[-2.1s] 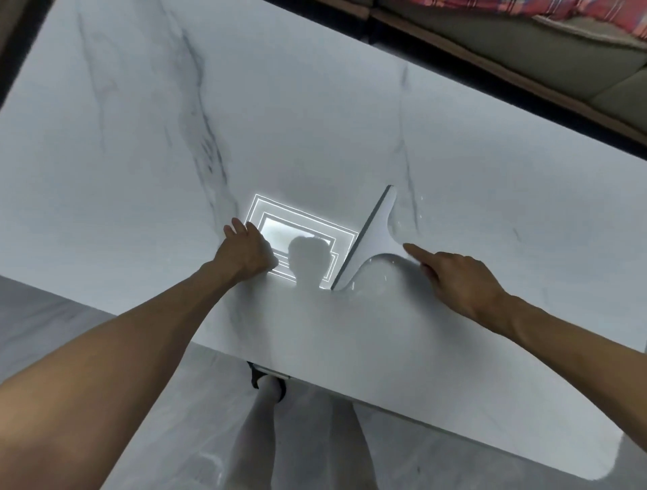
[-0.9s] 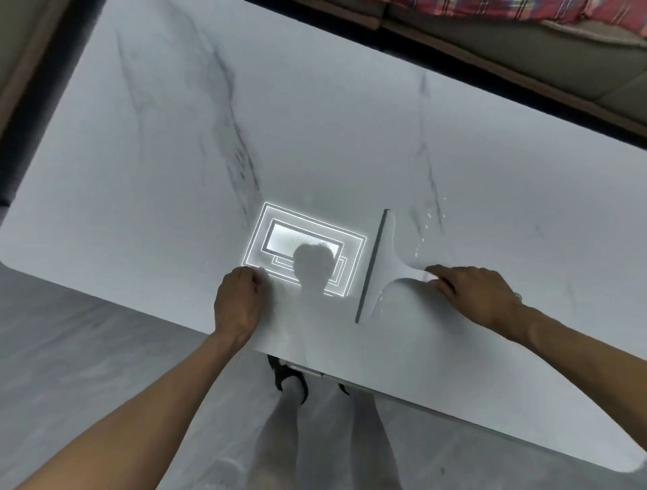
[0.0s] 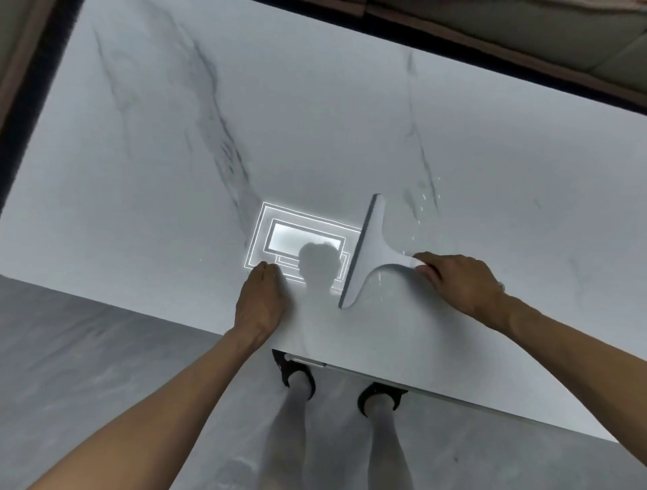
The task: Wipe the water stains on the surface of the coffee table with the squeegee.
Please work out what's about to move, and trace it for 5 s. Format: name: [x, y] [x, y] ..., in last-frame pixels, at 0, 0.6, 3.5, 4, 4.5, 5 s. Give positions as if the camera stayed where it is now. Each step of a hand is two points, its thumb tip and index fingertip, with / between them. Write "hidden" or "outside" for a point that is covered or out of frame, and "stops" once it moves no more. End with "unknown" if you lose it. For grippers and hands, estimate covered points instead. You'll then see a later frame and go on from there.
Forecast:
white squeegee: [374, 254] [214, 316] [496, 328] [481, 375] [541, 332] [427, 368]
left hand: [268, 290]/[277, 280] [149, 308]/[159, 304] [398, 328]/[388, 297] [405, 326]/[397, 302] [412, 323]/[401, 303] [362, 309]/[367, 303]
right hand: [427, 264]/[418, 257] [246, 302]/[240, 293] [540, 328]/[532, 321] [521, 369]/[505, 355] [583, 327]/[573, 320] [454, 354]/[438, 338]

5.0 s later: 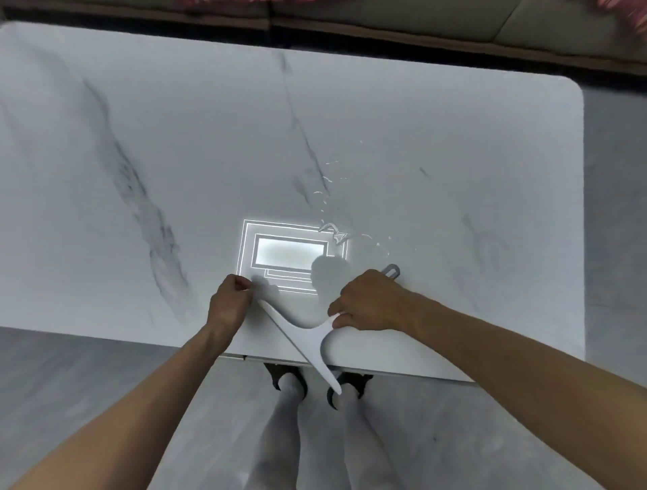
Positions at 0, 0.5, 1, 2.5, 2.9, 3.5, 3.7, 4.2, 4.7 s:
white squeegee: [308, 339] [290, 265] [412, 210] [355, 43] [401, 100] [444, 62] [447, 116] [448, 72] [426, 167]
left hand: [246, 294]/[250, 287] [234, 282]/[236, 265] [305, 221]/[289, 211] [320, 230]/[265, 187] [319, 231]/[265, 188] [334, 211]/[322, 190] [335, 211]/[322, 187] [339, 214]/[324, 187] [329, 213]/[318, 202]
right hand: [329, 321]/[323, 310] [317, 251]/[316, 248] [451, 193]/[445, 196] [387, 57]/[375, 55] [434, 119]/[425, 104] [459, 80]/[450, 83] [466, 140]/[462, 127] [453, 89]/[449, 88] [469, 194]/[456, 172]

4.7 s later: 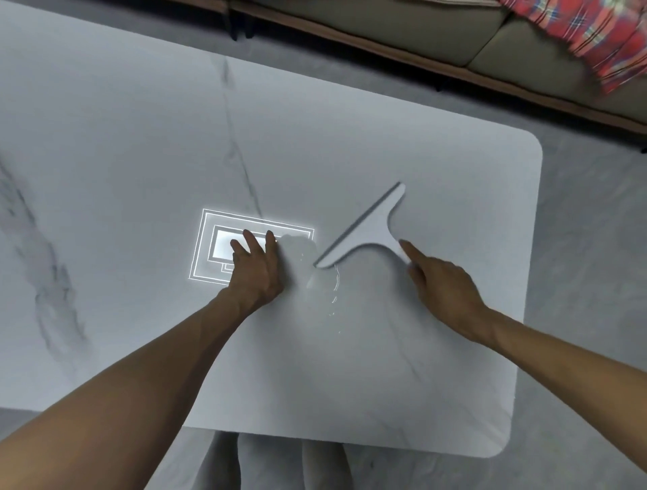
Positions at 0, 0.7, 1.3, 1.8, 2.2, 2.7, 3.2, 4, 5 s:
white squeegee: [374, 228] [384, 111] [366, 280] [292, 135] [272, 295] [269, 273] [193, 421] [363, 379] [382, 444]
left hand: [265, 263]/[256, 244] [235, 267]/[232, 249] unknown
right hand: [415, 267]/[405, 238] [388, 139]/[386, 129] [421, 298]/[399, 274] [302, 158]/[303, 148] [323, 324]/[305, 297] [305, 303]/[294, 276] [236, 416]/[224, 395] [417, 392]/[401, 366] [431, 443]/[412, 422]

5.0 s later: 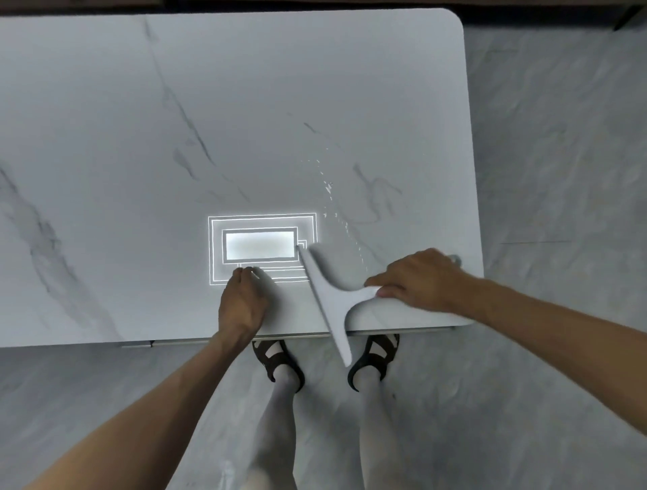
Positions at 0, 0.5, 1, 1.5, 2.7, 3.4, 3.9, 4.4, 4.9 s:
white squeegee: [336, 301] [377, 294] [407, 283] [427, 271] [275, 250] [377, 102] [341, 25] [370, 90] [348, 122]
left hand: [255, 290]/[257, 273] [318, 289]/[315, 267] [332, 289]/[319, 265] [325, 274]/[309, 258] [213, 246]/[213, 246] [292, 186]/[268, 169] [292, 198]/[270, 165] [285, 183]/[269, 164] [293, 202]/[291, 185]
right hand: [378, 288]/[363, 280] [417, 278]/[404, 273] [441, 259]/[424, 253] [458, 245]/[444, 240] [312, 221]/[302, 222] [421, 88]/[412, 90] [371, 53]/[361, 38] [404, 98]/[391, 87] [399, 130]/[378, 115]

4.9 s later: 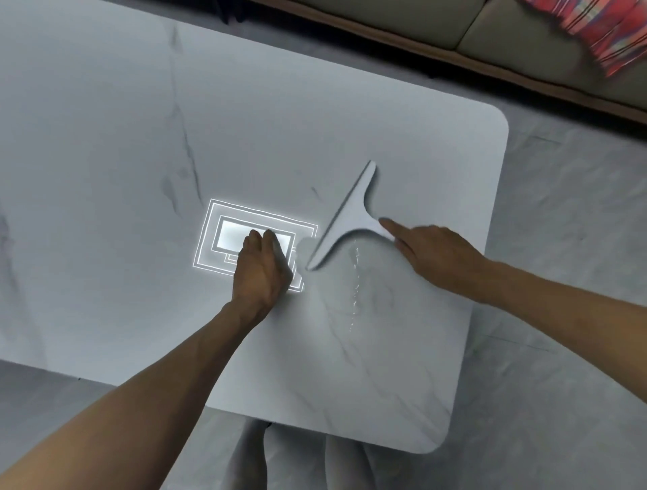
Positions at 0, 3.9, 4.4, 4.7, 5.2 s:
white squeegee: [354, 215] [490, 241] [459, 253] [440, 260] [399, 309]
right hand: [405, 244]/[387, 218] [499, 259]/[486, 254] unknown

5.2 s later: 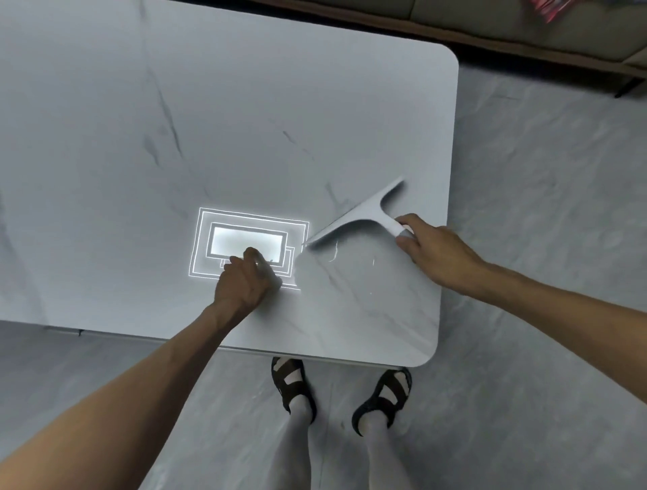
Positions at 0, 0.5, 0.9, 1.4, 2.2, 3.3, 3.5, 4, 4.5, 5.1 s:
white squeegee: [369, 209] [286, 308] [348, 271] [400, 247] [412, 312] [358, 271] [392, 225] [462, 211] [470, 203] [294, 321]
left hand: [254, 273]/[250, 258] [258, 291]/[249, 271] [295, 289]/[292, 263] [305, 278]/[291, 262] [332, 310]/[323, 287] [298, 288]/[292, 288] [330, 286]/[310, 259] [357, 281]/[326, 250] [345, 275]/[328, 260] [249, 309]/[253, 301]
right hand: [395, 235]/[391, 227] [320, 297]/[308, 293] [391, 260]/[373, 253] [448, 241]/[432, 233] [451, 293]/[435, 289] [392, 257]/[379, 251] [432, 220]/[422, 213] [509, 214]/[501, 210] [519, 203]/[509, 196] [328, 305]/[318, 299]

